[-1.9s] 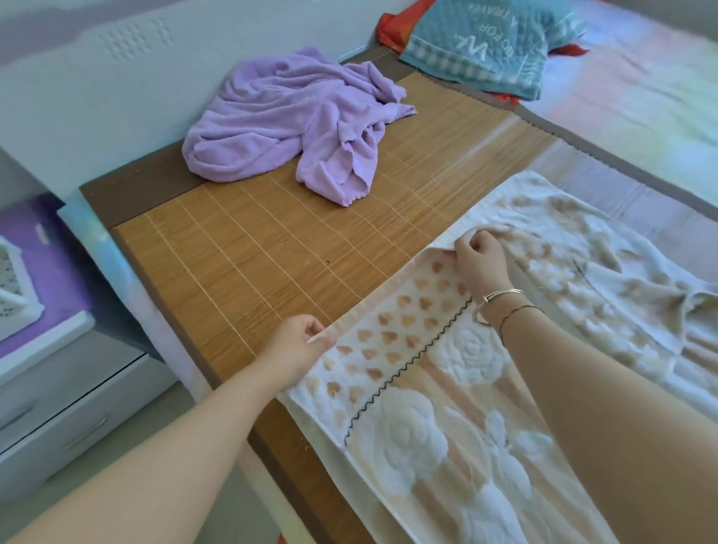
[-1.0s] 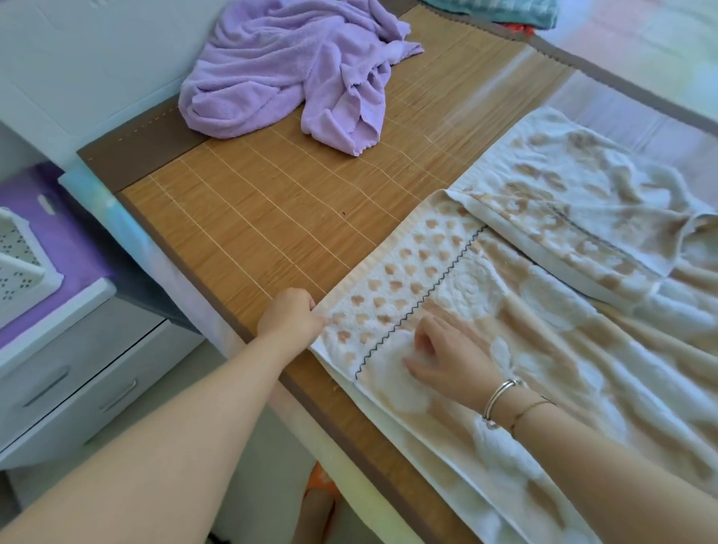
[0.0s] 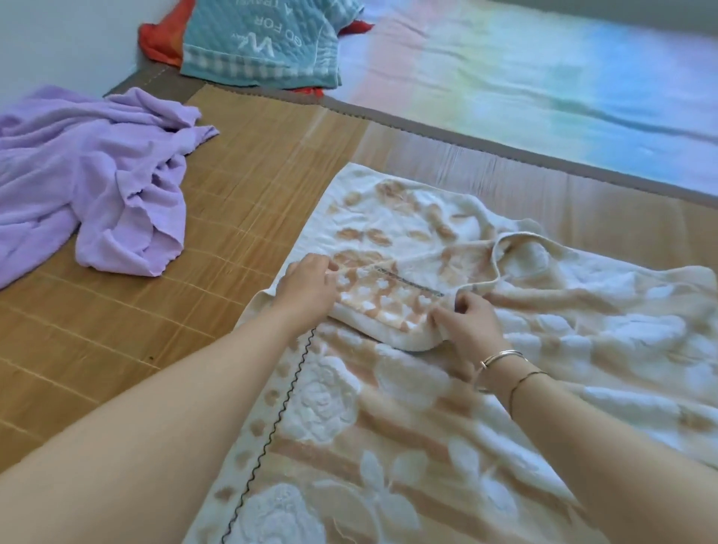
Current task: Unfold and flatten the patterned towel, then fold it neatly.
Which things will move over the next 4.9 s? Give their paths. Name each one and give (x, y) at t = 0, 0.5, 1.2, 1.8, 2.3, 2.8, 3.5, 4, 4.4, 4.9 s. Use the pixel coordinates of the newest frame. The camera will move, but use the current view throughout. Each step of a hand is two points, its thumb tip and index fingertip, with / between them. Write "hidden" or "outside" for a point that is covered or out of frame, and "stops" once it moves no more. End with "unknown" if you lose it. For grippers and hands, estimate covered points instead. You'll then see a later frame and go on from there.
beige and white floral towel: (460, 393) (406, 292) (438, 310) (483, 439) outside outside outside outside (520, 526) (501, 481)
left hand: (323, 272)/(335, 265) (314, 189)/(328, 213) (323, 216)/(307, 214) (479, 378)/(453, 333) outside outside outside outside outside/(505, 529) (484, 514)/(457, 451)
right hand: (433, 312)/(445, 316) (370, 166)/(373, 164) (400, 220)/(385, 206) (667, 434)/(653, 420) outside outside outside outside outside outside

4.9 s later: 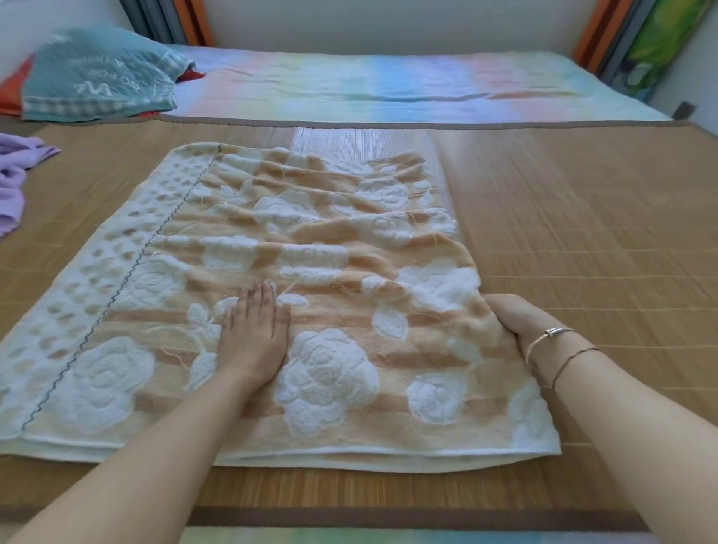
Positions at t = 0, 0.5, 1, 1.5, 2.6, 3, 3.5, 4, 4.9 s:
beige and white floral towel: (286, 275) (292, 276) (294, 282) (271, 287) (306, 336) (305, 334) (307, 327) (311, 326) (323, 283)
left hand: (283, 305)/(264, 280) (306, 307)/(298, 276) (364, 399)/(357, 330) (276, 404)/(313, 388) (297, 270)/(270, 252) (300, 269)/(272, 253) (277, 271)/(276, 255) (290, 273)/(274, 250) (334, 185)/(333, 185)
right hand: (461, 302)/(458, 315) (504, 288)/(506, 319) (458, 362)/(459, 330) (466, 425)/(428, 382) (487, 290)/(478, 299) (488, 258)/(479, 280) (465, 269)/(458, 284) (506, 254)/(505, 279) (443, 198)/(443, 189)

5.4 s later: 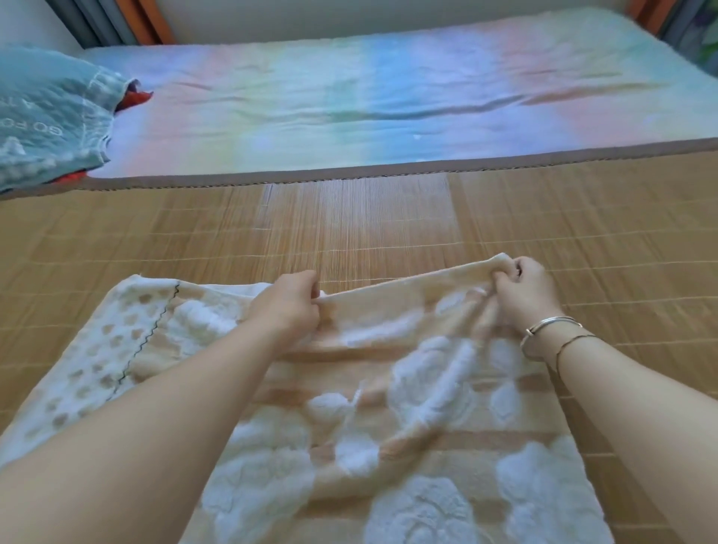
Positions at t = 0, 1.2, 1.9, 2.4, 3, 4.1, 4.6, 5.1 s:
beige and white floral towel: (325, 449) (361, 436) (359, 432) (318, 512) outside outside outside outside
left hand: (309, 300)/(313, 300) (334, 290)/(330, 284) (336, 289)/(335, 247) (450, 437)/(429, 373) outside outside outside outside
right hand: (502, 275)/(503, 282) (520, 273)/(538, 304) (531, 281)/(554, 272) (555, 449)/(590, 419) outside outside outside outside

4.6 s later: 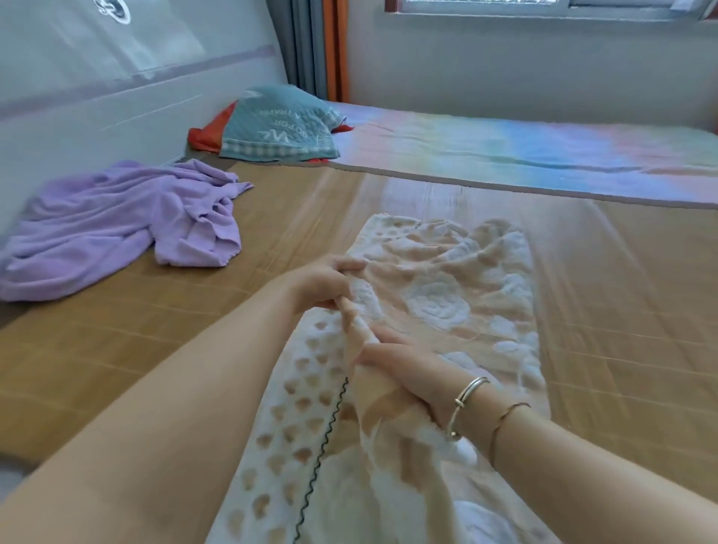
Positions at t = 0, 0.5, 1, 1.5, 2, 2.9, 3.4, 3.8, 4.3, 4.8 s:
beige and white floral towel: (415, 348) (411, 355) (394, 378) (410, 378) (468, 350) (597, 494) (627, 494) (664, 497) (661, 496) (627, 480)
left hand: (344, 297)/(369, 265) (315, 329)/(308, 310) (271, 441)/(263, 418) (389, 370)/(345, 341) (449, 322)/(429, 287) (621, 478)/(586, 423) outside (715, 406)/(717, 363) outside (621, 402)/(586, 364)
right hand: (355, 352)/(338, 323) (318, 386)/(304, 389) (379, 386)/(365, 394) (455, 324)/(446, 298) (557, 320)/(558, 306) outside outside outside outside outside

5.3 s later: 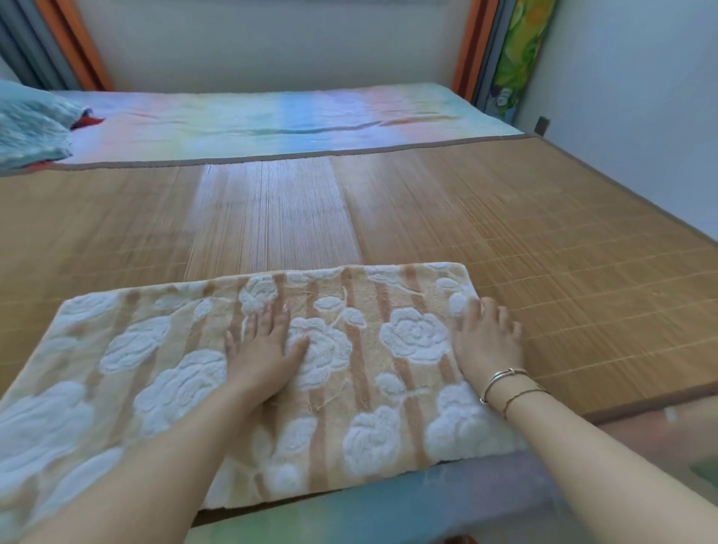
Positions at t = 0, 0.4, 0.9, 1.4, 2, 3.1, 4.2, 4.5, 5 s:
beige and white floral towel: (280, 376) (261, 379) (255, 385) (219, 455) (274, 381) (240, 393) (203, 433) (193, 438) (206, 440)
left hand: (306, 334)/(284, 300) (237, 468)/(237, 384) (122, 493)/(171, 420) (35, 537)/(18, 539) (146, 360)/(121, 326) (339, 389)/(313, 343) (65, 401)/(106, 404) (103, 374)/(93, 400) (123, 400)/(86, 349)
right hand: (458, 328)/(475, 300) (318, 434)/(324, 393) (394, 443)/(339, 385) (403, 447)/(387, 454) (379, 326)/(390, 304) (497, 378)/(507, 402) (77, 366)/(118, 375) (155, 353)/(157, 360) (213, 390)/(230, 342)

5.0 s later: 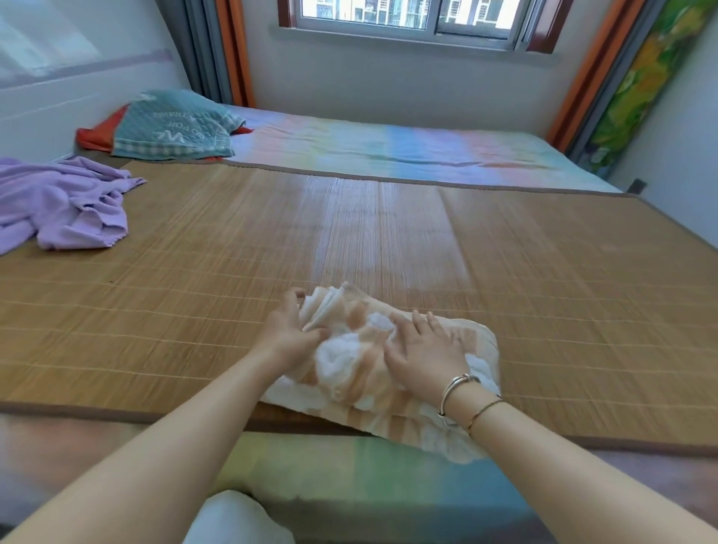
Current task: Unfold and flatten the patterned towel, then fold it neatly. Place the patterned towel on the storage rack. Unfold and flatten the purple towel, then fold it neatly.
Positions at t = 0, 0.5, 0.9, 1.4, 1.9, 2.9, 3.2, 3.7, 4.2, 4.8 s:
beige and white floral towel: (379, 370) (364, 370) (363, 375) outside hidden hidden hidden hidden hidden hidden
purple towel: (62, 202) (62, 202) (62, 202) (62, 202) (62, 202) (62, 202) (62, 202) (62, 202) (62, 202) outside
left hand: (332, 327)/(307, 290) (292, 341)/(264, 349) (293, 330)/(286, 353) outside unknown
right hand: (390, 336)/(395, 308) (407, 358)/(433, 323) (436, 358)/(450, 380) (85, 252)/(160, 282) unknown

